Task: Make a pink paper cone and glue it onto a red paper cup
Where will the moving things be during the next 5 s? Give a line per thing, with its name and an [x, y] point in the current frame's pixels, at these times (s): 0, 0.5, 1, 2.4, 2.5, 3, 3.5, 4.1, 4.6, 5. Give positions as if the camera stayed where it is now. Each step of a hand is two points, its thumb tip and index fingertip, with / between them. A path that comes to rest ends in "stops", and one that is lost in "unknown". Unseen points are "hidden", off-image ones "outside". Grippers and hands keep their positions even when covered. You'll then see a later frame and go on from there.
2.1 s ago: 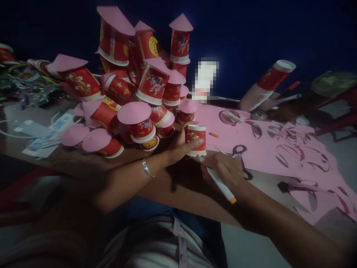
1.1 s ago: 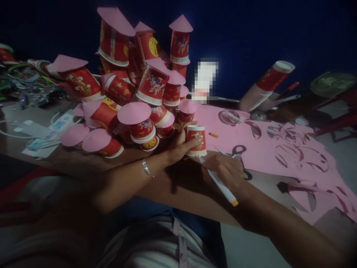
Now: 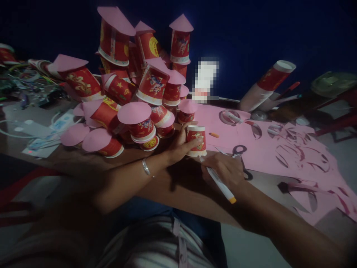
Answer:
red paper cup: [196, 141] [196, 141] [195, 140] [207, 138] [206, 138] [206, 138] [203, 137] [204, 139] [199, 135] [205, 141]
white marker with orange end: [220, 185] [220, 184] [223, 190] [225, 148] [224, 147] [225, 148] [227, 145] stops
left hand: [202, 140]/[197, 124] [203, 140]/[198, 124] [199, 137]/[195, 119] [206, 144]/[200, 125] [207, 146]/[201, 126] [204, 144]/[202, 127] [202, 143]/[201, 126] [203, 138]/[208, 129] [209, 146]/[197, 123] [212, 158]/[202, 129]
right hand: [204, 163]/[203, 167] [204, 164]/[203, 167] [204, 167]/[203, 171] [204, 152]/[222, 130] [204, 152]/[221, 130] [203, 155]/[222, 130] [202, 157]/[223, 128] [202, 158]/[220, 130] [205, 155]/[217, 127] [209, 148]/[219, 129]

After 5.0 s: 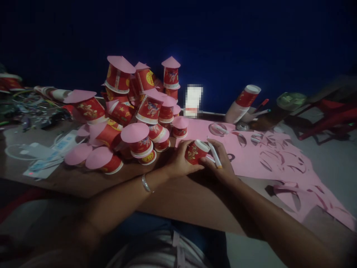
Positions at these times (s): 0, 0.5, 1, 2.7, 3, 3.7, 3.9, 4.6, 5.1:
red paper cup: [197, 153] [198, 151] [198, 153] [198, 168] stops
white marker with orange end: [215, 155] [218, 152] [218, 153] [222, 137] [220, 139] [212, 143] [215, 147] [209, 149] [208, 152]
orange marker cap: hidden hidden hidden hidden hidden [200, 139] [193, 133] [195, 137] [198, 143]
left hand: [204, 167]/[194, 142] [202, 163]/[197, 143] [202, 162]/[196, 143] [196, 179]/[202, 160] [191, 181]/[201, 159] [208, 142]/[207, 140] [201, 137]/[200, 135] [202, 142]/[198, 139] [208, 148]/[204, 145]
right hand: [201, 158]/[208, 141] [205, 155]/[210, 138] [204, 156]/[208, 140] [219, 142]/[209, 139] [207, 145]/[207, 143] [207, 141]/[200, 139] [212, 148]/[210, 139] [209, 152]/[204, 147] [207, 149]/[203, 157]

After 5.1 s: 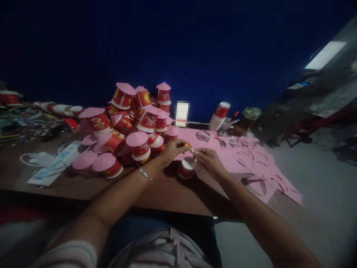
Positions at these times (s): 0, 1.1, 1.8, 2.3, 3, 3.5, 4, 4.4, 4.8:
white marker with orange end: [194, 152] hidden hidden hidden hidden hidden hidden [198, 145] [198, 145]
orange marker cap: [186, 146] hidden hidden hidden hidden hidden [195, 144] stops
white marker with pink tip: [205, 136] [198, 139] [205, 140] [201, 142] [200, 143] [201, 143] [207, 141] [199, 149] [196, 155]
pink marker cap: hidden [190, 135] [195, 138] [192, 141] [192, 141] [188, 142] [190, 146] stops
left hand: [193, 148]/[191, 147] [190, 143]/[190, 133] [192, 147]/[194, 147] [199, 143]/[198, 141] [198, 144]/[197, 142] [196, 146]/[197, 136] [191, 173]/[188, 156] [186, 168]/[183, 154] [188, 170]/[183, 153]
right hand: [193, 149]/[191, 157] [200, 138]/[198, 139] [208, 140]/[206, 140] [204, 143]/[204, 148] [205, 143]/[200, 150] [204, 143]/[203, 144] [205, 143]/[208, 139] [196, 151]/[197, 152] [191, 158]/[194, 157]

